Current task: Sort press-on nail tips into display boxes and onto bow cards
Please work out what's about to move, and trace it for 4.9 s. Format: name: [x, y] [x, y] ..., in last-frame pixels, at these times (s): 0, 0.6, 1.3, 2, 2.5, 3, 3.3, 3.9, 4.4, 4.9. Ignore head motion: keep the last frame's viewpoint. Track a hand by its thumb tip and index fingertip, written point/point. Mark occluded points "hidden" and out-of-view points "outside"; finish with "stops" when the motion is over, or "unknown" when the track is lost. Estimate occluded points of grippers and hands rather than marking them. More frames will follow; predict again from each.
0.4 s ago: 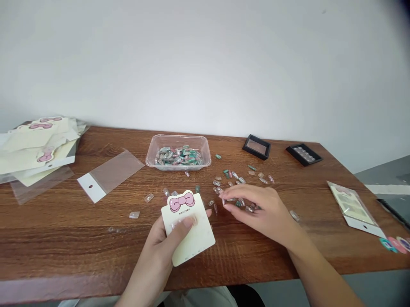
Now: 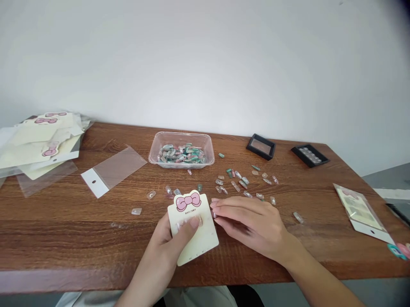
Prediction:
cream display card with pink bow: [193, 228] [194, 230] [195, 231] [195, 232] [195, 231] [192, 229] [192, 229] [188, 227] [185, 228] [182, 223]
small pink nail tip: [213, 213] [205, 221] [205, 223] [204, 224] [204, 223] [202, 222] [204, 223] [200, 217] [197, 219] [194, 214]
left hand: [197, 214]/[192, 199] [199, 214]/[199, 201] [201, 215]/[201, 205] [200, 216]/[200, 206] [199, 215]/[200, 203] [195, 214]/[195, 201] [196, 215]/[192, 197] [192, 211]/[187, 194] [191, 212]/[182, 194] [185, 208]/[179, 191]
right hand: [222, 218]/[212, 214] [220, 229]/[205, 227] [221, 233]/[206, 228] [220, 232]/[205, 228] [216, 230]/[205, 228] [214, 241]/[204, 223] [222, 238]/[207, 222] [216, 238]/[203, 213] [245, 175]/[240, 171] [249, 180]/[240, 179]

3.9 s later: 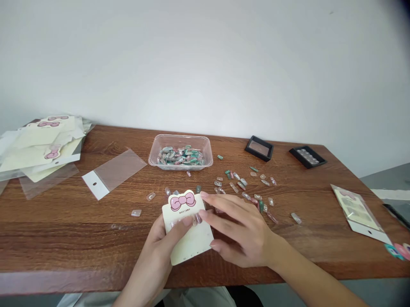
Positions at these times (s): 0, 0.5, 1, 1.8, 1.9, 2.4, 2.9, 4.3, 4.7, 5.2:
cream display card with pink bow: [187, 228] [184, 229] [181, 224] stops
small pink nail tip: [199, 217] [196, 220] [192, 215] [190, 220] stops
left hand: [191, 212]/[186, 195] [190, 213]/[182, 196] [183, 209]/[178, 192] [173, 212]/[179, 197] [173, 212]/[179, 197] [173, 212]/[177, 196] [176, 212]/[178, 195] [173, 211]/[183, 195] [162, 201]/[182, 192] [159, 201]/[182, 196]
right hand: [214, 239]/[201, 214] [243, 176]/[238, 173] [247, 181]/[238, 180] [246, 184]/[247, 188] [247, 184]/[248, 189] [256, 185]/[254, 188] [244, 187]/[238, 187] [223, 206]/[224, 210] [218, 215]/[219, 207] [226, 200]/[223, 197]

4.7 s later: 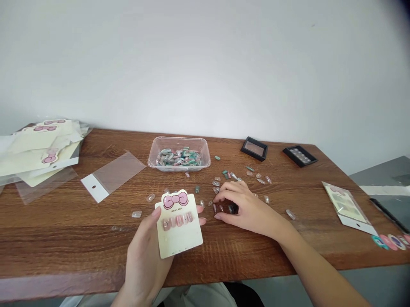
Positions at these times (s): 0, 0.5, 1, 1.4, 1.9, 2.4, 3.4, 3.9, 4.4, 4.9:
cream display card with pink bow: [179, 224] [179, 225] [178, 225] [178, 224] [180, 226] [175, 227] [174, 229] [153, 229] [156, 230] [158, 229]
small pink nail tip: [190, 217] [190, 217] [189, 217] [189, 217] [191, 216] [186, 217] [185, 216] [166, 213] [168, 213] [170, 214]
left hand: [162, 201]/[182, 192] [160, 201]/[181, 196] [161, 201]/[181, 193] [162, 201]/[181, 193] [159, 202]/[181, 196] [159, 201]/[182, 197] [163, 201]/[180, 196] [130, 206]/[151, 194] [128, 210]/[151, 195] [134, 207]/[158, 193]
right hand: [216, 214]/[217, 206] [223, 199]/[221, 196] [227, 192]/[218, 188] [224, 195]/[219, 190] [224, 197]/[223, 192] [221, 206]/[222, 201] [231, 209]/[230, 206] [246, 178]/[241, 181] [234, 177]/[227, 170] [243, 197]/[241, 198]

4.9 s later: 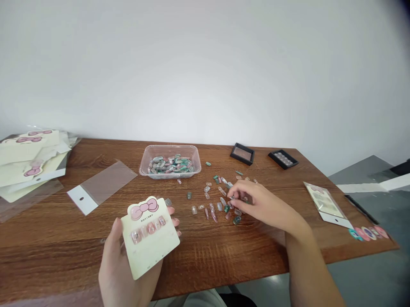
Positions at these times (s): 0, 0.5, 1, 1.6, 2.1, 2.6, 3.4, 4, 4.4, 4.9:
cream display card with pink bow: [150, 237] [150, 237] [152, 236] [162, 236] [177, 235] stops
small pink nail tip: [162, 221] [162, 221] [163, 221] [173, 222] [185, 224] stops
large teal nail tip: [237, 220] [231, 223] [220, 225] [207, 224] [181, 252] [178, 251] [178, 251] [177, 251] [177, 250] [175, 254]
left hand: [125, 216]/[150, 201] [126, 217]/[148, 202] [127, 214]/[151, 199] [138, 213]/[164, 202] [155, 213]/[190, 213] [158, 214]/[185, 208] [159, 214]/[183, 208] [158, 215]/[182, 210] [158, 212]/[192, 213] [160, 214]/[191, 215]
right hand: [232, 200]/[231, 201] [233, 226]/[237, 224] [225, 229]/[220, 223] [209, 227]/[208, 222] [187, 251]/[181, 246] [187, 248]/[177, 245] [185, 249]/[176, 245] [185, 248]/[179, 254] [186, 263]/[176, 251] [185, 269]/[176, 255]

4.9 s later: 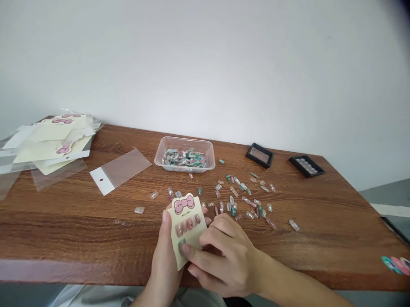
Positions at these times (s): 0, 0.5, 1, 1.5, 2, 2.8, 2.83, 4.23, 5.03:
cream display card with pink bow: [188, 229] [185, 232] [186, 231] [186, 232] [184, 231] [180, 234] [180, 234] [91, 220] [111, 209]
small pink nail tip: [197, 219] [196, 220] [195, 219] [196, 218] [194, 219] [191, 221] [190, 221] [109, 200] [125, 195]
large teal nail tip: [183, 247] [178, 246] [177, 244] [179, 245] [175, 244] [171, 246] [170, 246] [77, 237] [101, 224]
left hand: [172, 205]/[202, 211] [166, 205]/[193, 207] [168, 201]/[192, 200] [167, 203]/[191, 201] [170, 203]/[186, 195] [164, 205]/[181, 201] [164, 205]/[181, 201] [34, 207]/[85, 184] [74, 194]/[112, 179]
right hand: [193, 265]/[185, 248] [215, 245]/[201, 235] [242, 175]/[240, 175] [241, 214]/[246, 211] [255, 193]/[249, 195] [274, 175]/[272, 178] [275, 173]/[272, 176] [231, 198]/[223, 195] [199, 182]/[192, 175]

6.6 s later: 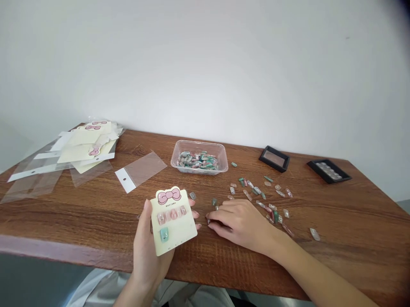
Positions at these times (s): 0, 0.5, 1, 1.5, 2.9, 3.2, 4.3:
cream display card with pink bow: [173, 221] [173, 222] [174, 223] [174, 223] [174, 223] [173, 223] [194, 227]
small pink nail tip: [183, 211] [184, 211] [184, 212] [184, 213] [184, 211] [184, 212] [202, 218]
large teal nail tip: [164, 235] [164, 236] [165, 236] [165, 236] [165, 235] [165, 236] [187, 243]
narrow teal nail tip: hidden hidden hidden hidden [239, 191] [239, 192] [196, 238]
left hand: [155, 199]/[177, 191] [156, 200]/[175, 190] [156, 200]/[176, 193] [157, 199]/[176, 191] [157, 199]/[177, 192] [158, 199]/[176, 192] [177, 202]/[203, 205]
right hand: [210, 220]/[210, 221] [221, 209]/[218, 210] [247, 184]/[244, 184] [246, 184]/[245, 183] [241, 191]/[239, 193] [241, 192]/[240, 194] [201, 239]/[198, 237]

